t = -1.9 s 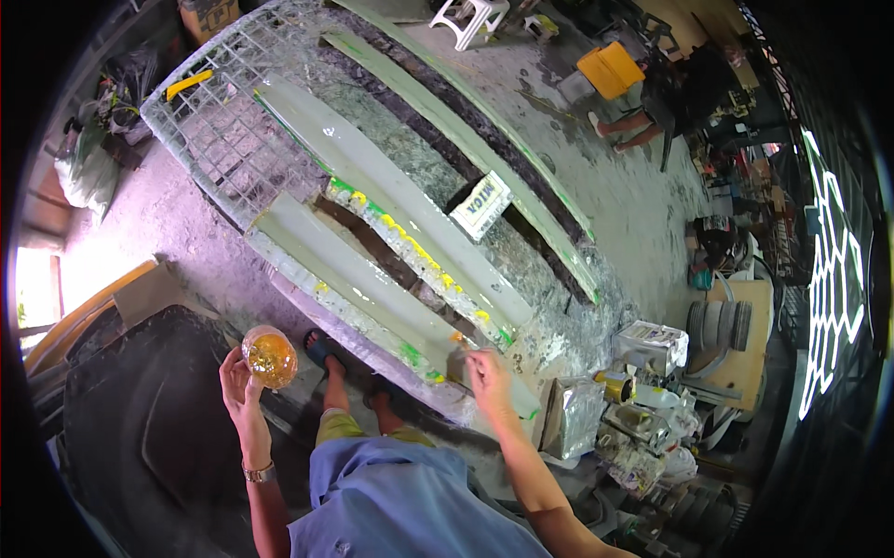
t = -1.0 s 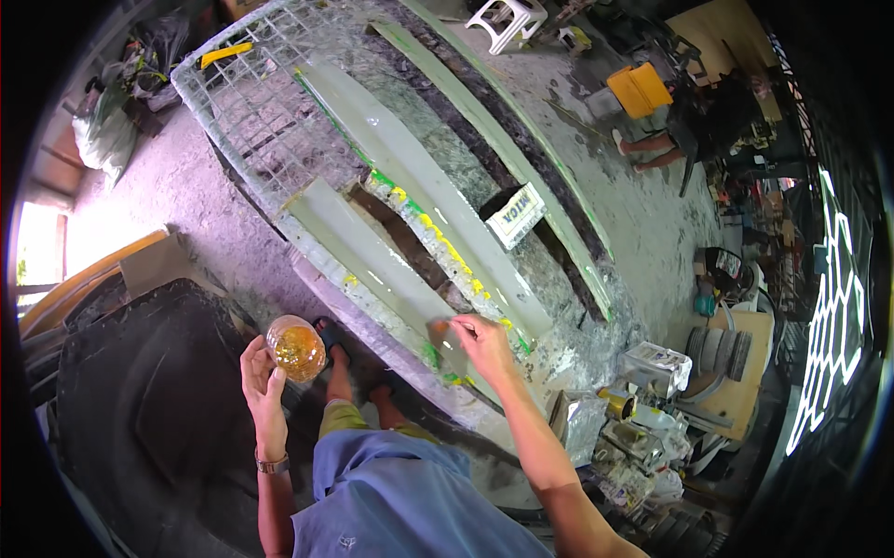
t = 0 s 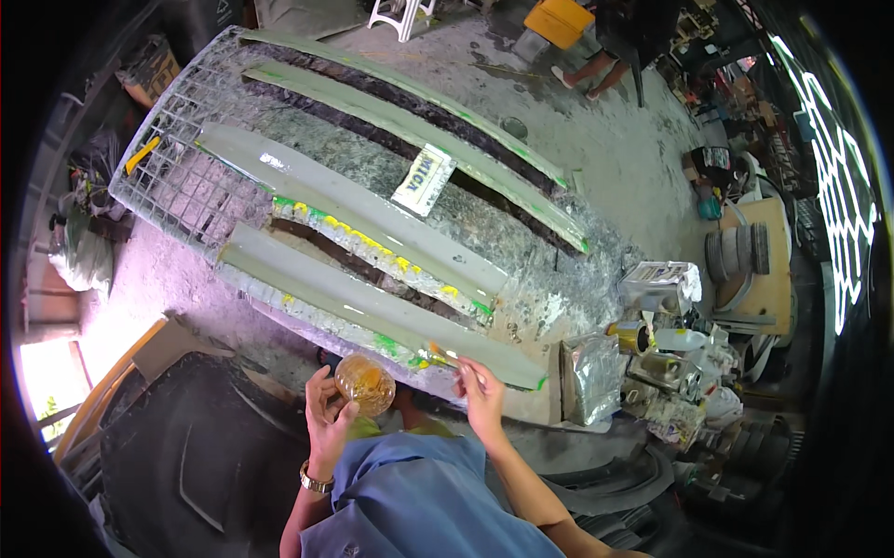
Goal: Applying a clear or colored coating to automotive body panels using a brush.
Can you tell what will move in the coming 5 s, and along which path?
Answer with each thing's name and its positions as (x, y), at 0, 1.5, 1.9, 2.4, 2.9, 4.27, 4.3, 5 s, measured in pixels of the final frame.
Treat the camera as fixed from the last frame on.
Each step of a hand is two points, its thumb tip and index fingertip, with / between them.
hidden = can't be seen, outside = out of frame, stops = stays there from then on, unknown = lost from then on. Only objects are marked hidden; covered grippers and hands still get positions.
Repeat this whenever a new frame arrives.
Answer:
clear plastic cup of amber coating: (365, 385) (371, 385) (386, 390) (402, 388) (395, 387) (401, 402) (388, 404) (358, 396)
small paintbrush with orange bristles: (450, 359) (477, 351) (490, 366) (473, 351) (528, 339) (504, 367) (496, 364) (520, 349)
left hand: (356, 406)/(328, 368) (362, 406)/(333, 368) (376, 409)/(345, 372) (389, 409)/(364, 369) (383, 408)/(358, 367) (392, 419)/(363, 384) (376, 422)/(348, 389) (343, 413)/(313, 380)
right hand: (461, 369)/(456, 360) (477, 373)/(479, 363) (501, 372)/(499, 366) (490, 362)/(483, 356) (538, 351)/(534, 344) (515, 383)/(512, 372) (502, 382)/(500, 370) (516, 368)/(518, 357)

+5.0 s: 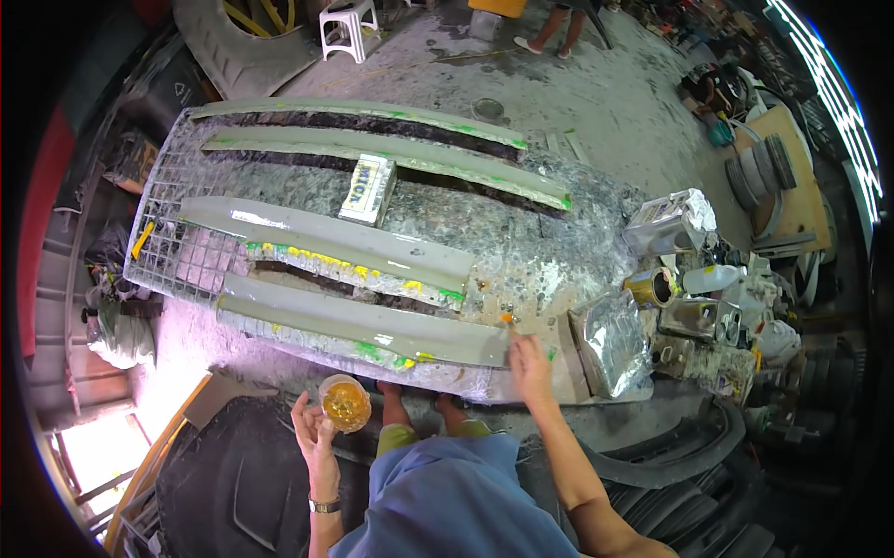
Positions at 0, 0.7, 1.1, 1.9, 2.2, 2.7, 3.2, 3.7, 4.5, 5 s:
clear plastic cup of amber coating: (345, 403) (338, 407) (317, 390) (291, 402) (308, 410) (352, 426) (382, 422) (450, 392) (422, 419) (417, 426)
small paintbrush with orange bristles: (511, 329) (458, 331) (513, 338) (424, 328) (494, 333) (451, 350) (496, 354) (531, 385) (472, 349) (531, 360)
left hand: (329, 419)/(306, 394) (320, 422)/(300, 397) (300, 405)/(284, 377) (271, 417)/(257, 389) (289, 428)/(272, 400) (334, 446)/(315, 419) (368, 440)/(345, 415) (435, 408)/(410, 376) (415, 437)/(385, 406) (406, 446)/(379, 420)
right hand: (512, 350)/(511, 338) (476, 339)/(471, 333) (516, 355)/(514, 346) (435, 338)/(432, 329) (509, 341)/(502, 333) (467, 357)/(463, 349) (503, 356)/(501, 356) (555, 387)/(543, 383) (488, 355)/(482, 348) (541, 365)/(538, 361)

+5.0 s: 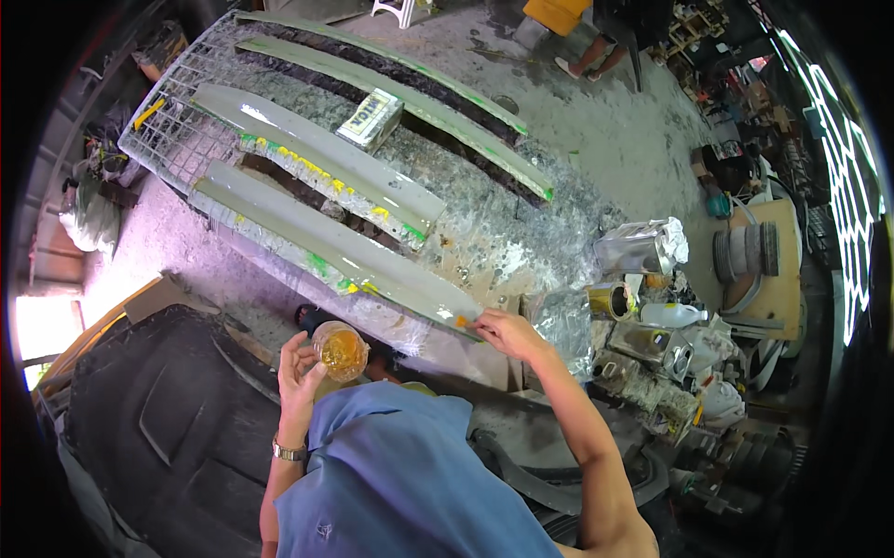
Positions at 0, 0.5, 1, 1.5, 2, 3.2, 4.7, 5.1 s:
clear plastic cup of amber coating: (341, 350) (329, 352) (291, 362) (307, 351) (341, 340) (325, 351) (321, 338) (299, 340)
small paintbrush with orange bristles: (472, 325) (483, 328) (349, 259) (439, 291) (405, 313) (377, 269) (390, 265) (439, 300)
left hand: (324, 365)/(305, 334) (315, 367)/(294, 337) (281, 382)/(261, 358) (296, 370)/(277, 345) (336, 355)/(310, 330) (318, 368)/(295, 342) (306, 353)/(288, 327) (281, 352)/(268, 326)
right hand: (481, 333)/(480, 329) (483, 327)/(485, 324) (370, 268)/(366, 264) (446, 306)/(440, 299) (422, 312)/(414, 311) (385, 277)/(384, 272) (395, 270)/(391, 266) (441, 302)/(440, 300)

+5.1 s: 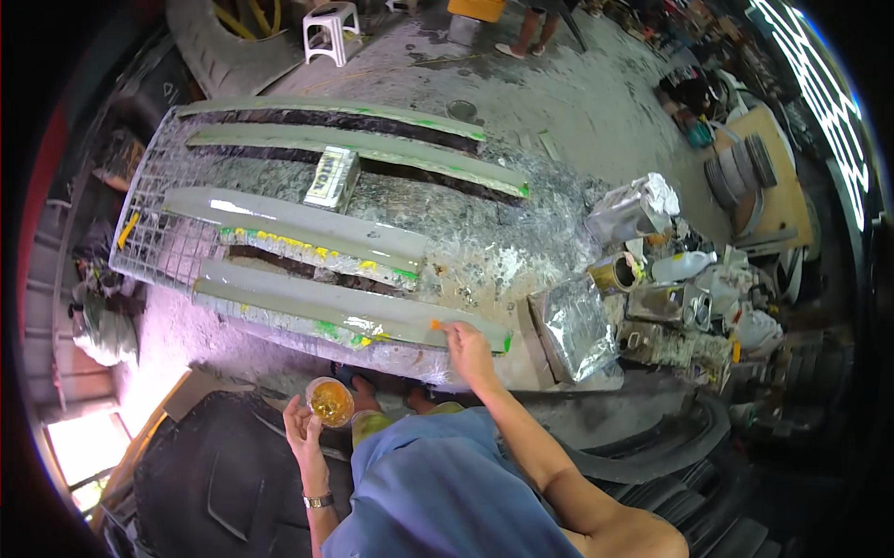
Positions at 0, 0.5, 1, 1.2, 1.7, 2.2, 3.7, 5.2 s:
clear plastic cup of amber coating: (330, 402) (330, 373) (292, 350) (285, 347) (304, 360) (334, 370) (414, 371) (320, 387)
small paintbrush with orange bristles: (447, 328) (518, 340) (402, 330) (369, 316) (417, 334) (493, 310) (586, 385) (447, 355)
left hand: (317, 418)/(299, 398) (311, 384)/(299, 359) (271, 358)/(267, 335) (266, 354)/(262, 331) (287, 374)/(276, 347) (313, 382)/(301, 353) (398, 375)/(388, 342) (301, 402)/(287, 376)
right hand: (449, 330)/(448, 327) (527, 347)/(526, 344) (413, 336)/(412, 332) (374, 315)/(374, 314) (426, 319)/(426, 320) (503, 307)/(501, 309) (589, 402)/(590, 396) (460, 356)/(454, 353)

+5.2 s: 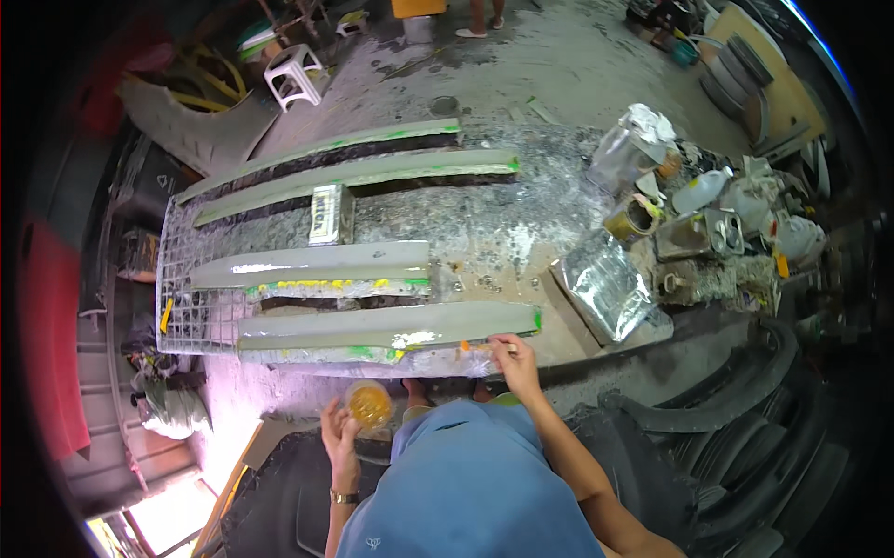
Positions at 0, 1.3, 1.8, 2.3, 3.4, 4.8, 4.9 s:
clear plastic cup of amber coating: (369, 403) (300, 423) (311, 436) (323, 449) (304, 432) (256, 414) (257, 416)
small paintbrush with orange bristles: (483, 346) (538, 321) (363, 334) (268, 334) (356, 335) (303, 336) (320, 337)
left hand: (353, 420)/(338, 400) (286, 433)/(292, 434) (302, 444)/(304, 447) (315, 459)/(320, 463) (295, 442)/(298, 443) (248, 424)/(249, 422) (249, 426)/(250, 423)
right hand: (496, 344)/(491, 342) (538, 326)/(539, 324) (363, 334)/(369, 332) (261, 332)/(265, 330) (362, 338)/(365, 333) (313, 333)/(315, 336) (326, 333)/(329, 336)

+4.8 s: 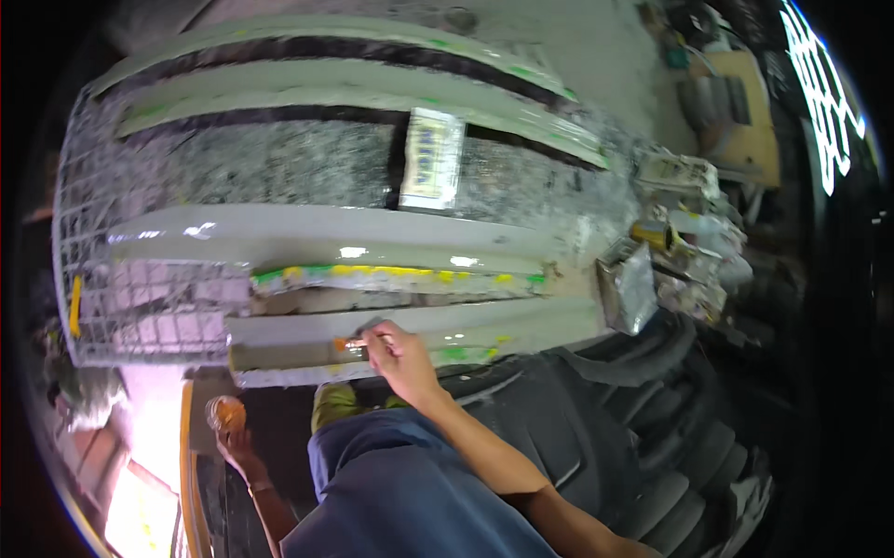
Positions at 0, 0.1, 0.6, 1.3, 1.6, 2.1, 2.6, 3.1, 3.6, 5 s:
clear plastic cup of amber coating: (226, 416) (226, 417) (220, 424) (250, 441) (258, 438) (263, 442) (282, 460) (264, 443) (267, 448) (277, 461)
small paintbrush with orange bristles: (356, 343) (382, 341) (514, 331) (585, 315) (587, 322) (603, 314) (522, 336) (563, 337) (575, 264) (452, 261)
left hand: (224, 436)/(218, 427) (223, 436)/(218, 427) (209, 445)/(211, 433) (242, 441)/(239, 428) (251, 441)/(249, 428) (256, 466)/(253, 446) (276, 478)/(271, 461) (257, 465)/(254, 447) (262, 468)/(262, 452) (275, 480)/(278, 471)
right hand: (378, 339)/(375, 341) (395, 337)/(395, 337) (529, 322)/(523, 327) (593, 316)/(589, 315) (592, 324)/(587, 318) (609, 314)/(604, 308) (529, 344)/(525, 331) (574, 342)/(568, 337) (580, 274)/(578, 265) (459, 255)/(457, 248)

